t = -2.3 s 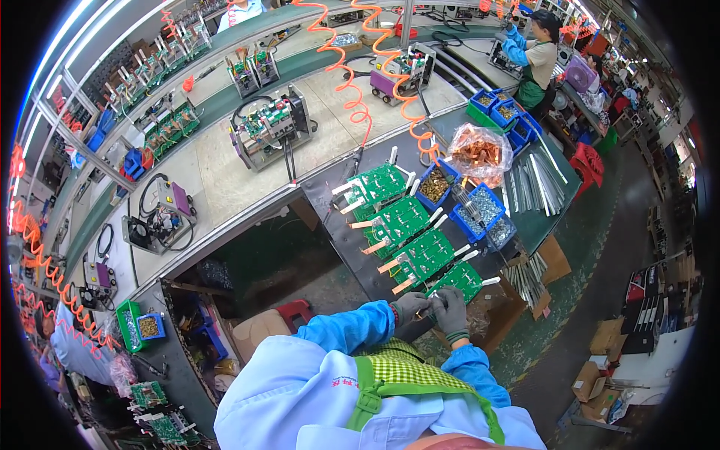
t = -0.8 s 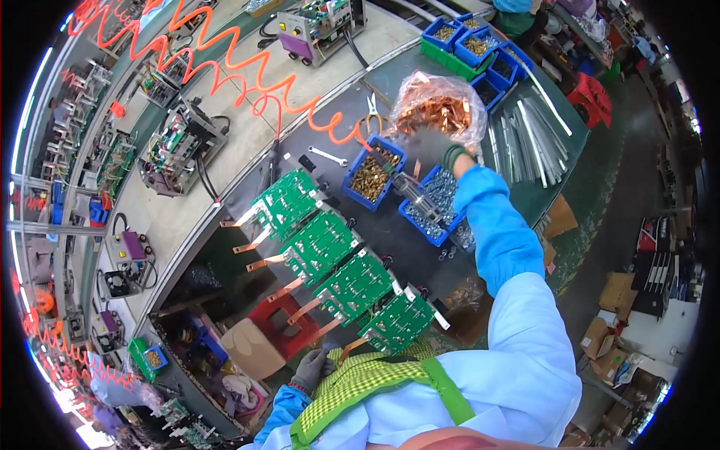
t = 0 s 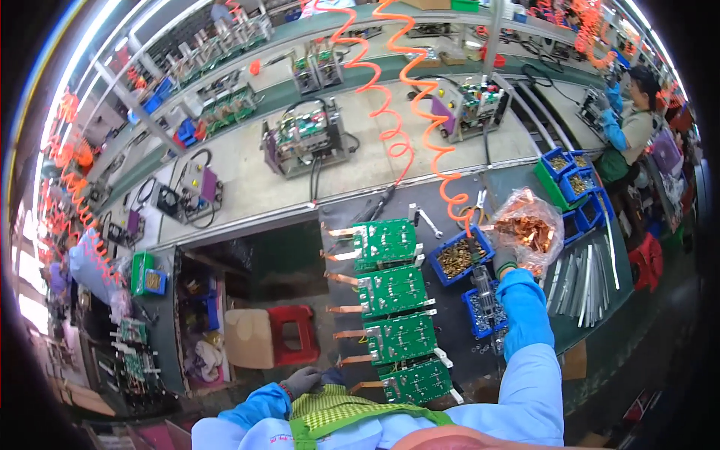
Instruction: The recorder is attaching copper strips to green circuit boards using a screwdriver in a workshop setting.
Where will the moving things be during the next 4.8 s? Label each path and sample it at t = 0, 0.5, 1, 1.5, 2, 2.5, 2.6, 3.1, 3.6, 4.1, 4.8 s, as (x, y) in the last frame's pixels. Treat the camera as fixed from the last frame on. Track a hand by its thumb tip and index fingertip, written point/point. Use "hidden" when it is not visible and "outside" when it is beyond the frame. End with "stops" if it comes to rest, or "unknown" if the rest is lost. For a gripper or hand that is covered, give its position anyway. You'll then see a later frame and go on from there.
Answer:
copper strip: hidden hidden (488, 361) (428, 424) (376, 426) (379, 412) (378, 406) (379, 405) (384, 401) (380, 402) hidden
left hand: (320, 377)/(323, 377) (329, 385)/(327, 384) (337, 387)/(340, 388) (369, 409)/(371, 411) (382, 393)/(385, 393) (379, 397)/(381, 401) (381, 399)/(380, 403) (384, 405)/(380, 407) (388, 403)/(383, 408) (395, 403)/(389, 408) (393, 411)/(389, 414)
right hand: (500, 255)/(500, 255) (515, 276)/(517, 276) (459, 375)/(456, 365) (408, 425)/(402, 421) (367, 429)/(358, 430) (370, 414)/(360, 415) (371, 410)/(362, 412) (372, 413)/(365, 414) (508, 355)/(516, 347) (510, 332)/(514, 329) (508, 309)/(506, 307)

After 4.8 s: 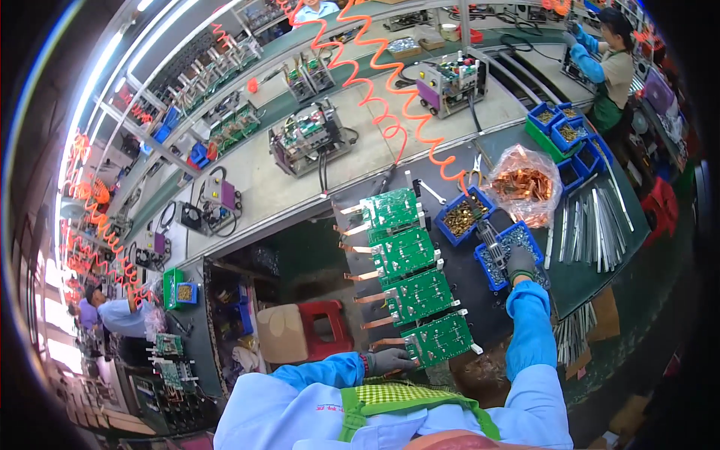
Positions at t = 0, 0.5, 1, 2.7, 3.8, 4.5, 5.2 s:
left hand: (414, 365)/(410, 370) (401, 369)/(396, 374) (389, 371)/(395, 369) (391, 372)/(401, 367) (394, 370)/(394, 371) (383, 372)/(397, 365) (390, 369)/(400, 365)
right hand: (512, 254)/(511, 254) (510, 270)/(514, 265) (392, 369)/(396, 363) (410, 363)/(410, 358) (395, 365)/(400, 366) (395, 364)/(399, 358) (403, 374)/(409, 366)

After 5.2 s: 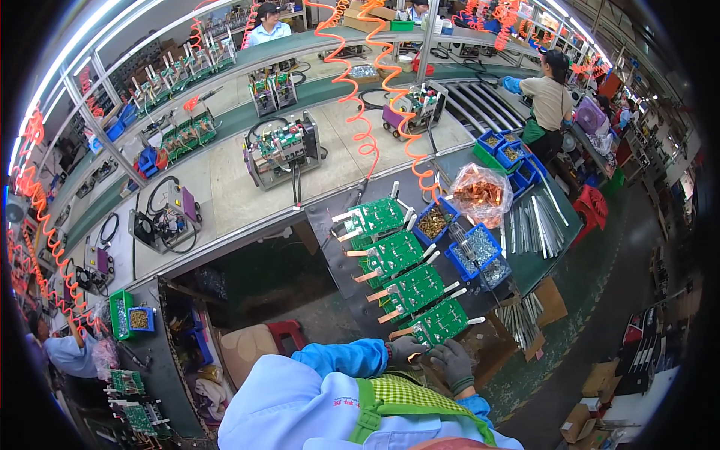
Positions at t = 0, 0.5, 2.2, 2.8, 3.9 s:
copper strip: (414, 355) (418, 359) (419, 360) (411, 374) (416, 353)
left hand: (418, 357)/(425, 352) (428, 351)/(424, 355) (422, 364)/(424, 358) (408, 378)/(414, 374) (257, 248)/(255, 249)
right hand: (441, 352)/(443, 344) (430, 348)/(432, 343) (425, 350)/(432, 349) (419, 367)/(427, 359) (502, 293)/(503, 297)

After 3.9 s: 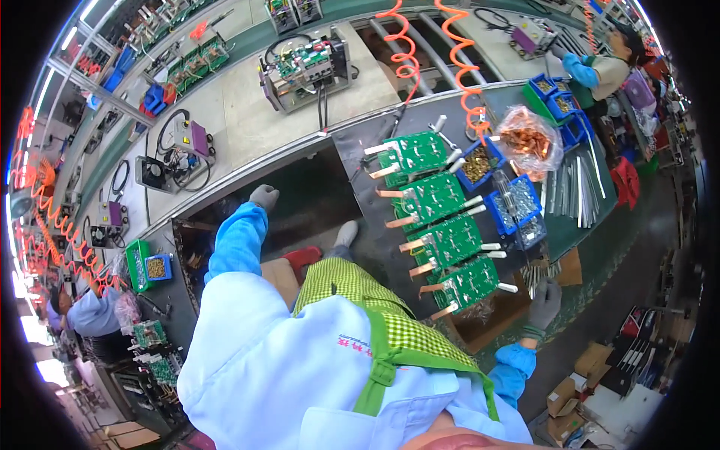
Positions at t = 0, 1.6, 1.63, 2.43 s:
small silver wrench: (446, 139) hidden hidden (429, 95)
pneumatic screwdriver: (503, 186) hidden hidden (503, 158)
left hand: (276, 193)/(273, 193) (397, 80)/(405, 82) (408, 89)/(415, 90) (414, 97)/(418, 96)
right hand: (544, 284)/(543, 286) (477, 114)/(487, 112) (483, 129)/(493, 120) (503, 177)/(512, 168)

